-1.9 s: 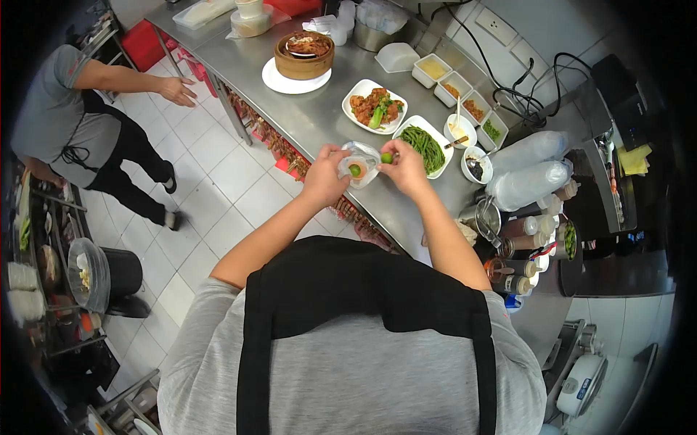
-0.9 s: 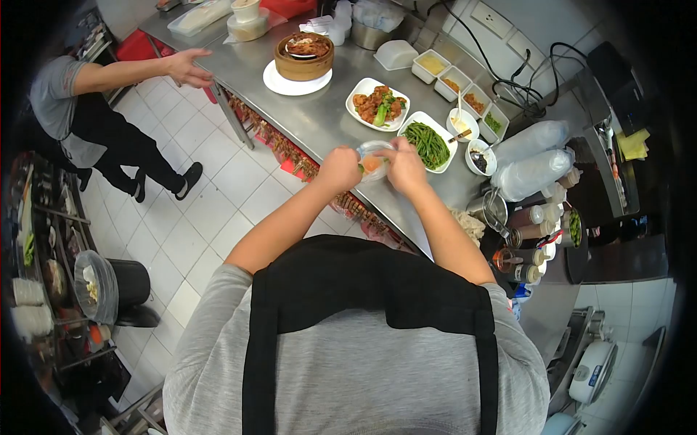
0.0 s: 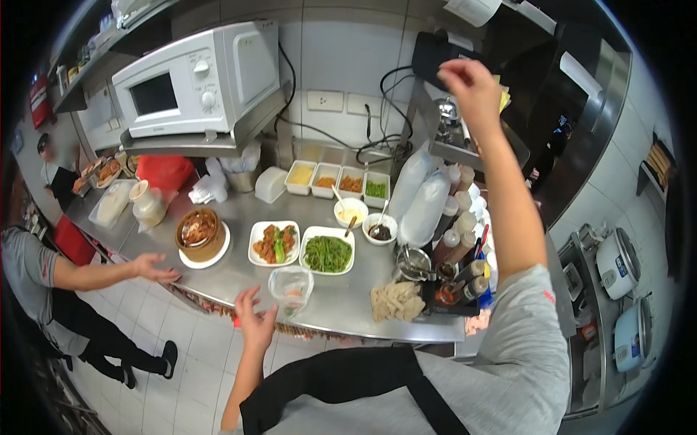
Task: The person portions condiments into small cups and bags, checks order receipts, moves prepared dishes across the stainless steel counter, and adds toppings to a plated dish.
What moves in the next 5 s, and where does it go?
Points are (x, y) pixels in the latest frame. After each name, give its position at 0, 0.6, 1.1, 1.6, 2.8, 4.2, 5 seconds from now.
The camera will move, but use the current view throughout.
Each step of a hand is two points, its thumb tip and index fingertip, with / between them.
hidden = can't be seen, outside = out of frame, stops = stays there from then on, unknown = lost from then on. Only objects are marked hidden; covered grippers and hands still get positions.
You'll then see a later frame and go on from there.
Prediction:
white order receipt: hidden hidden (336, 172) (210, 214) (208, 406) outside hidden
white order receipt: hidden hidden hidden (246, 252) (229, 398) outside hidden
white order receipt: hidden (472, 40) (382, 190) (299, 6) hidden hidden hidden
left hand: (275, 308)/(259, 288) (263, 347)/(250, 337) (339, 235)/(343, 187) (214, 252)/(209, 231) (229, 415)/(218, 410) outside unknown
right hand: (444, 74)/(445, 67) (481, 36)/(482, 33) (443, 197)/(404, 208) (353, 17)/(322, 9) (244, 408)/(229, 416) outside unknown

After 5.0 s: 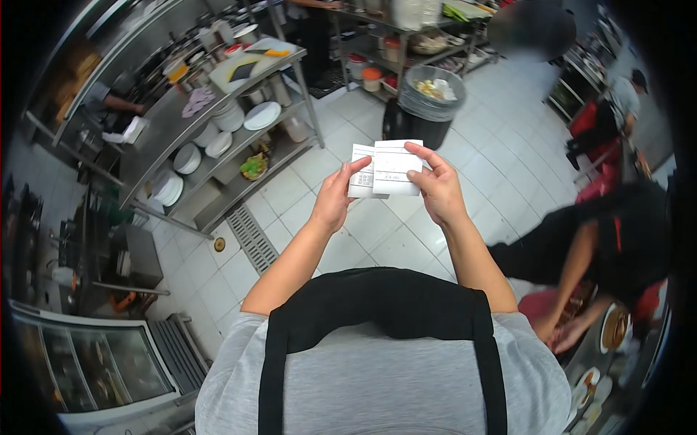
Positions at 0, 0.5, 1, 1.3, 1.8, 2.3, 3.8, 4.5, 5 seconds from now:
white order receipt: (364, 172) (342, 65) (271, 2) outside hidden hidden hidden hidden hidden
white order receipt: (397, 167) (361, 52) (353, 16) (354, 16) (399, 3) (461, 30) outside outside hidden
left hand: (350, 162)/(370, 160) (337, 60)/(347, 63) (267, 0)/(265, 4) outside outside (451, 19)/(453, 14) (479, 18)/(477, 15) (486, 18)/(482, 15) (512, 35)/(510, 34)
right hand: (410, 174)/(407, 145) (376, 48)/(369, 49) (361, 12)/(358, 13) (361, 11)/(361, 12) (406, 2)/(404, 3) (466, 29)/(466, 30) outside outside outside

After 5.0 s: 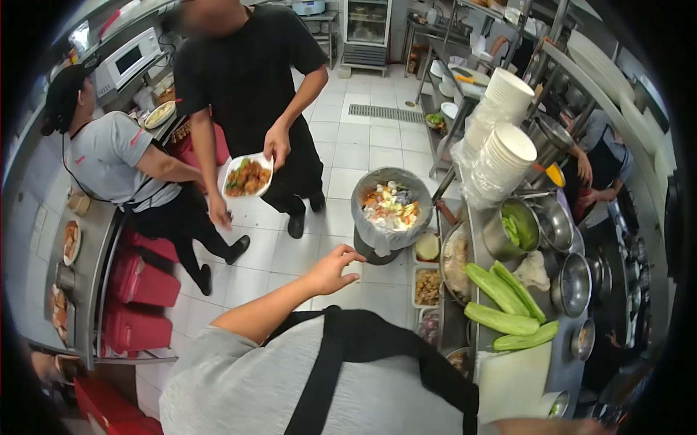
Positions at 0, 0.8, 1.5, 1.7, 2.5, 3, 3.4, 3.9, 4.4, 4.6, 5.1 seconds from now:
left hand: (357, 278)/(364, 261) (362, 245)/(367, 237) (227, 236)/(225, 235) (211, 214)/(209, 218) (150, 127)/(151, 130) (138, 118)/(137, 121) (139, 118)/(137, 121) (143, 117)/(139, 122) (137, 121)/(135, 124) (139, 117)/(139, 120) (145, 114)/(147, 117)

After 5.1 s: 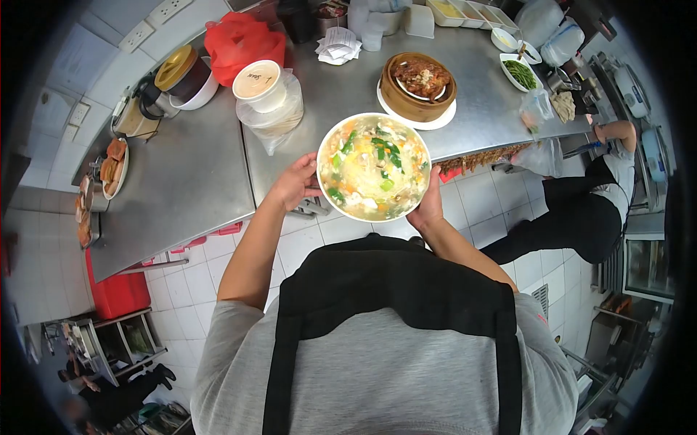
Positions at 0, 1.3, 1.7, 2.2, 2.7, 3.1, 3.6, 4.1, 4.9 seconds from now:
large white bowl of noodles: (374, 167) (473, 152) (572, 165) (611, 162) (614, 142) (607, 136) (606, 121) (604, 104) (587, 73)
left hand: (318, 162)/(325, 156) (423, 127)/(427, 124) (552, 138)/(550, 134) (602, 138)/(599, 136) (606, 122)/(604, 122) (599, 117)/(599, 120) (604, 118)/(603, 130) (611, 110)/(607, 114) (613, 121)/(605, 120)
right hand: (438, 166)/(404, 158) (533, 161)/(506, 148) (605, 181)/(591, 166) (628, 178)/(620, 167) (626, 157)/(619, 149) (619, 149)/(612, 143) (618, 140)/(613, 137) (614, 121)/(608, 119) (600, 85)/(592, 84)

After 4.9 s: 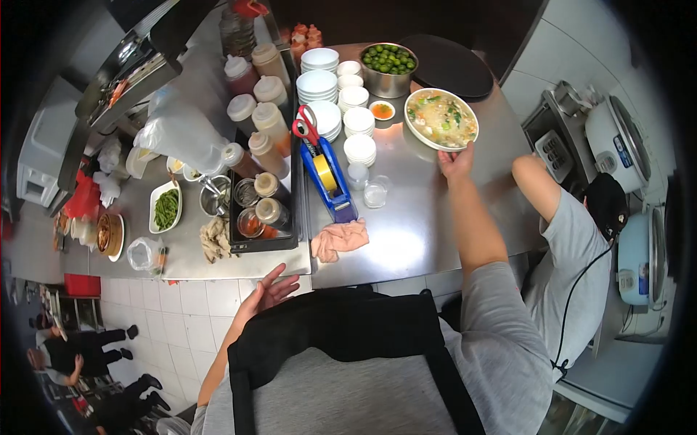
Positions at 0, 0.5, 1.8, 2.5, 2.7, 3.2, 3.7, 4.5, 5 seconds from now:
squeeze bottle of dark sauce: (270, 92) (270, 92) (265, 88) (287, 57) (350, 22) (482, 111) (463, 117) (463, 104) (457, 79)
left hand: (258, 281)/(286, 267) (165, 274)/(167, 265) (149, 277)/(147, 272) (174, 266)/(170, 258) (180, 260)/(171, 250) (199, 233)/(188, 221) (200, 234)/(189, 222) (200, 236)/(188, 223) (197, 239)/(184, 227)
right hand: (472, 140)/(459, 141) (468, 165)/(489, 166) (258, 91)/(262, 76) (274, 53)/(296, 37) (332, 4)/(357, 1) (469, 119)/(490, 104) (455, 129)/(471, 110) (454, 116)/(474, 99) (438, 61)/(465, 59)

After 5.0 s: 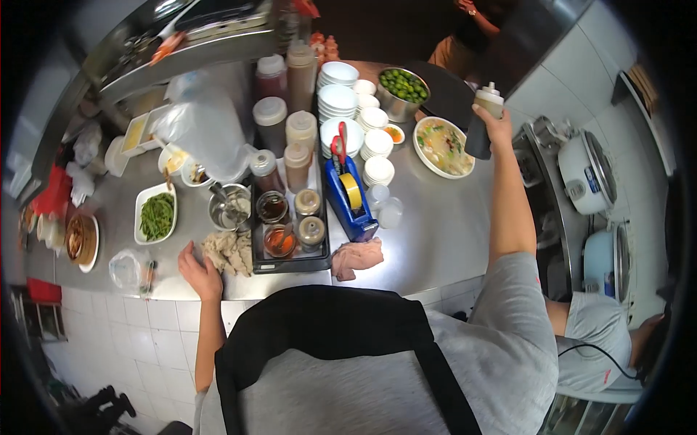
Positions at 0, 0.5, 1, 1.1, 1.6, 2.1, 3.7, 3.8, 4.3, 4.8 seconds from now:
squeeze bottle of dark sauce: (484, 122) (330, 63) (302, 107) (309, 107) (303, 97) stops
square white plate of green beans: (156, 214) (156, 214) (156, 214) (156, 214) (147, 222) (299, 245) (484, 159) stops
left hand: (205, 258)/(191, 243) (197, 267)/(182, 257) (164, 266)/(157, 263) (157, 253)/(150, 254) (133, 271)/(134, 257) (236, 328)/(266, 278) (235, 297)/(226, 270) (231, 323)/(222, 295) (255, 350)/(228, 328) (182, 287)/(166, 270)
right hand: (476, 106)/(491, 105) (322, 53)/(349, 33) (292, 124)/(299, 92) (305, 122)/(307, 91) (316, 161)/(306, 142) (342, 221)/(307, 204) (482, 192)/(479, 188) (480, 200)/(477, 196) (479, 214)/(477, 217) (545, 140)/(546, 133)

